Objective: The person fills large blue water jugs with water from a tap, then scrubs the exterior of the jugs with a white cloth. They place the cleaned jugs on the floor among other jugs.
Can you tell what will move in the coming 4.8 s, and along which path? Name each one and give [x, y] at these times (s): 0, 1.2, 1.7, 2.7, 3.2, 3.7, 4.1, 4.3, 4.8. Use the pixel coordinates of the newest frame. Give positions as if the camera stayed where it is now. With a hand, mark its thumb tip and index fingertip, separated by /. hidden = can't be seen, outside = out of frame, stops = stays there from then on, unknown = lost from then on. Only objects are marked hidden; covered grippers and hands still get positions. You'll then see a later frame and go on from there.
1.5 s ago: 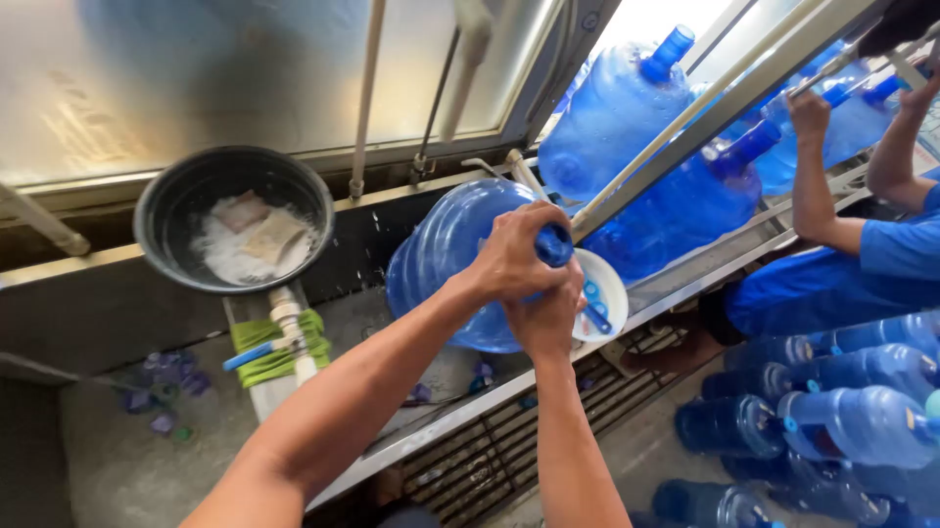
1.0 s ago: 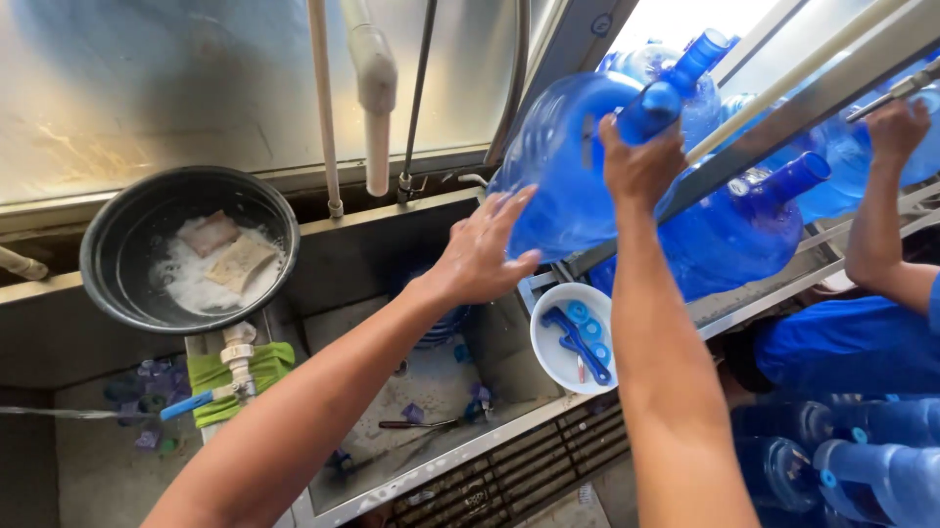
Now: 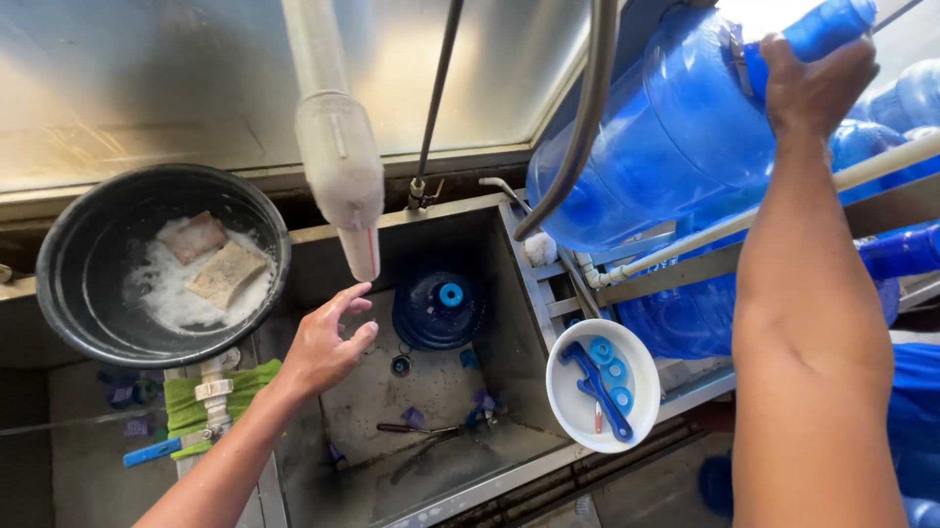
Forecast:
large blue water jug: [661, 139] [668, 194] stops
large blue water jug: [439, 307] [445, 311] [419, 325] outside [50, 495] [33, 522] [38, 512] [16, 503] outside
light blue jug cap: [451, 293] [457, 297] [423, 312] outside outside [150, 423] [248, 404] [504, 456] hidden
left hand: [372, 328]/[371, 286] [446, 308]/[448, 302] [424, 327]/[421, 305] outside outside outside outside outside outside
right hand: [772, 36]/[843, 34] [531, 276]/[512, 284] [450, 424]/[450, 418] outside outside outside [246, 370]/[254, 371] [517, 465]/[502, 458] outside

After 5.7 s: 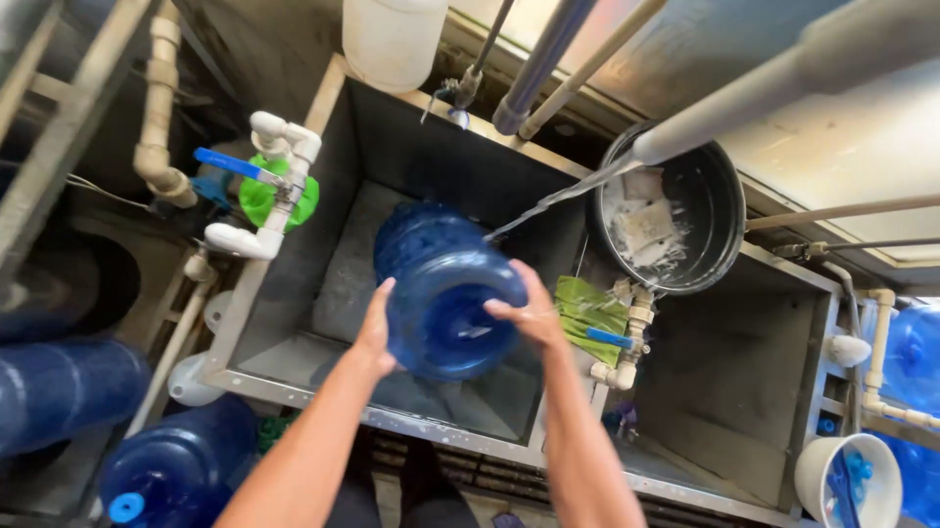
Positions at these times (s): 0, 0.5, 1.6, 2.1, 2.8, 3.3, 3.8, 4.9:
large blue water jug: [445, 293] [456, 280] [443, 283] [420, 320] [422, 256] [423, 293] [432, 276] [491, 364]
blue valve lever: [231, 164] [231, 164] [270, 214] [270, 214] [264, 208] [268, 202] [230, 178] [230, 178]
left hand: [402, 278]/[425, 293] [418, 264]/[408, 237] [317, 214]/[294, 193] [311, 218]/[288, 198] [308, 216]/[286, 198] [318, 207]/[291, 194] [356, 243]/[363, 227] [379, 303]/[404, 273]
right hand: [483, 306]/[510, 262] [463, 308]/[483, 287] [394, 306]/[401, 283] [391, 361]/[409, 324] [384, 303]/[398, 275] [430, 234]/[443, 207] [464, 284]/[463, 285] [568, 381]/[565, 358]

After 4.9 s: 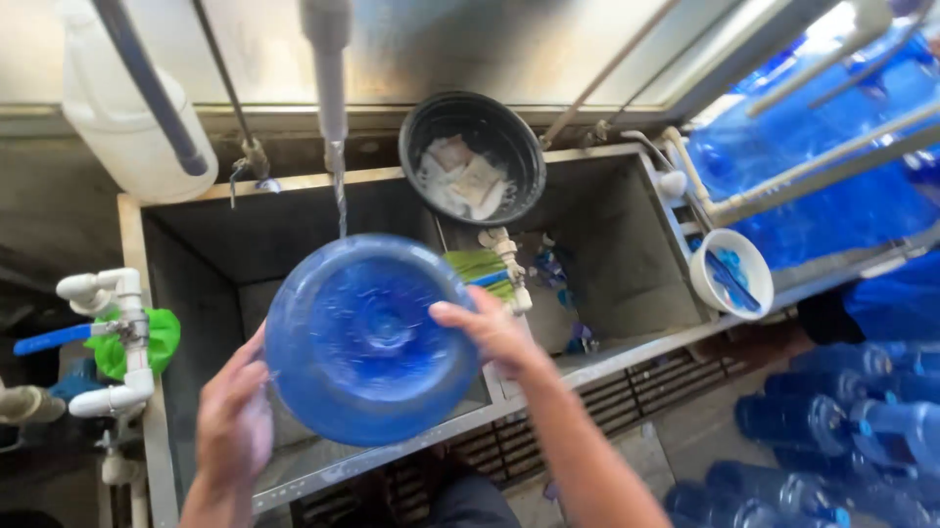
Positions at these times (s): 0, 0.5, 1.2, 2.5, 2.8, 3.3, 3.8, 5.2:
large blue water jug: [374, 340] [451, 291] [694, 196] [772, 102] [772, 86] [779, 91] [766, 107] [766, 107]
blue spout cover: [517, 362] [517, 362] [517, 362] [517, 362] [517, 362] [517, 362] [517, 362] [300, 51]
left hand: [261, 357]/[275, 324] [298, 321]/[299, 319] [776, 194]/[775, 173] [724, 151]/[719, 129] [700, 159]/[694, 139] [655, 164]/[643, 148] [519, 183]/[517, 183] outside
right hand: [432, 313]/[432, 302] [659, 351]/[638, 275] [692, 219]/[730, 195] [817, 41]/[857, 46] [826, 24]/[875, 32] [824, 36]/[855, 53] [751, 85]/[748, 92] [269, 74]/[281, 78]

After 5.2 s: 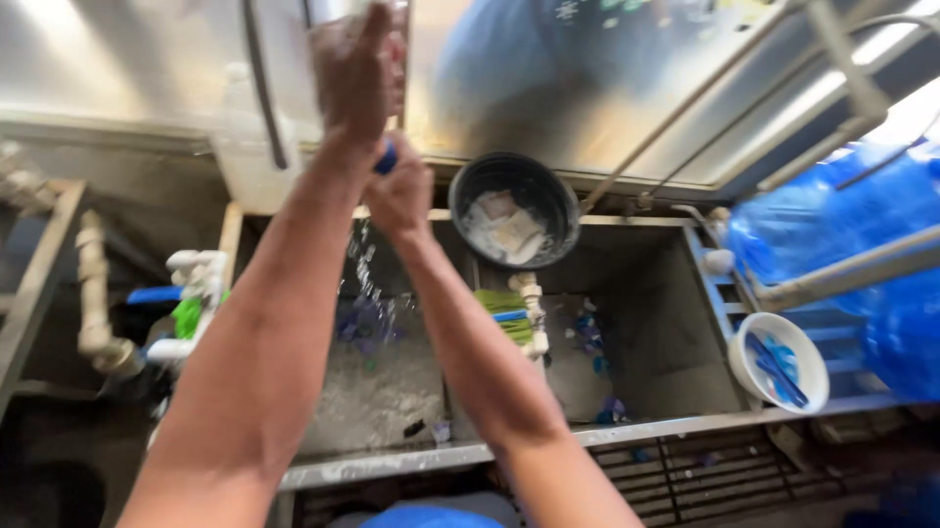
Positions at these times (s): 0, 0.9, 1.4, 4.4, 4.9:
blue spout cover: [385, 155] [465, 180] [465, 180] hidden hidden
left hand: [391, 19]/[398, 58] [429, 142]/[395, 134] [456, 382]/[358, 357] unknown
right hand: [365, 161]/[373, 164] [430, 233]/[437, 212] [437, 386]/[430, 318] outside outside

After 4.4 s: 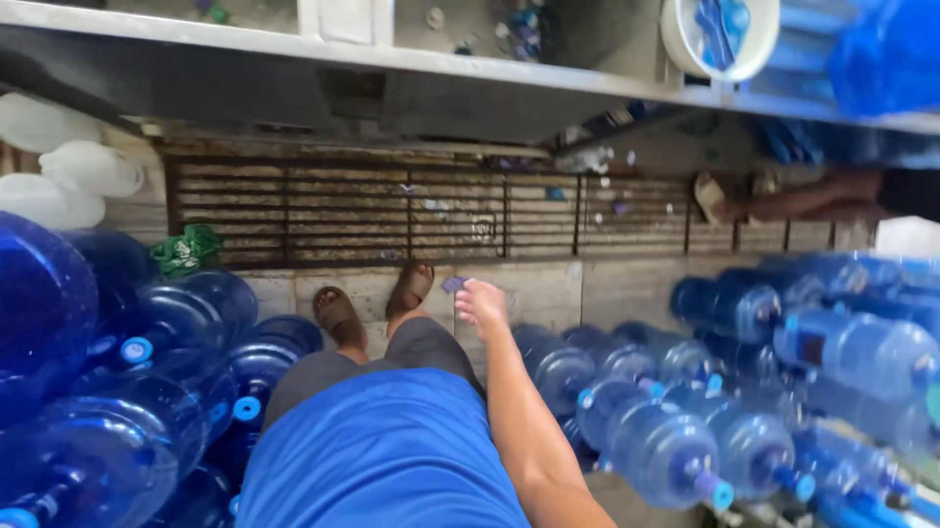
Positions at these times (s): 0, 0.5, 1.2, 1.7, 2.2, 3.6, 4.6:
dark blue water jug: hidden hidden outside outside outside [107, 199] hidden
dark blue water jug: hidden hidden outside outside outside outside [370, 199]
right hand: [467, 281]/[466, 283] [465, 276]/[462, 275] [113, 212]/[123, 223] [272, 229]/[280, 237] [393, 233]/[395, 242] [412, 225]/[413, 234] [427, 188]/[427, 178]

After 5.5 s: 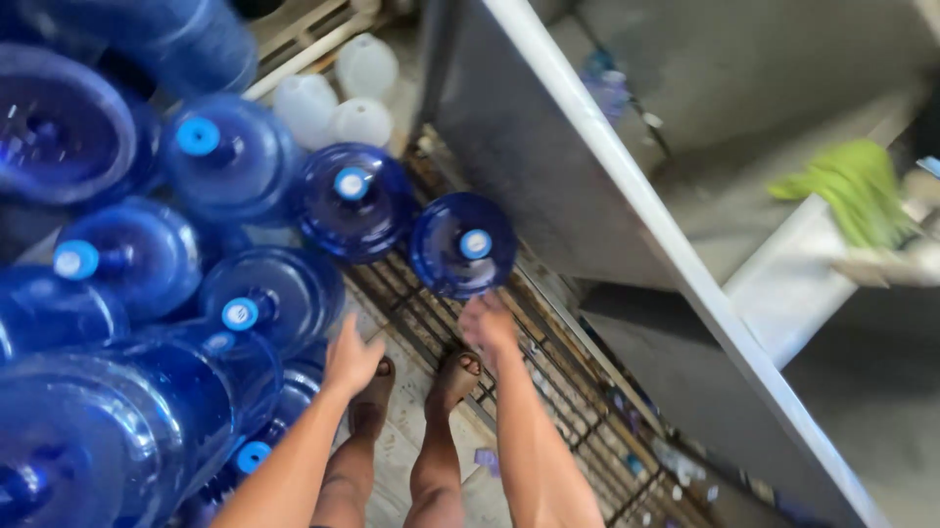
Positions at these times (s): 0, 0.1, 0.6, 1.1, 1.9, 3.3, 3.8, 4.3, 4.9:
left hand: [383, 333]/[355, 309] [379, 380]/[358, 358] [412, 467]/[406, 463] outside outside unknown
right hand: [470, 299]/[484, 297] [481, 339]/[490, 338] outside outside outside outside outside outside outside

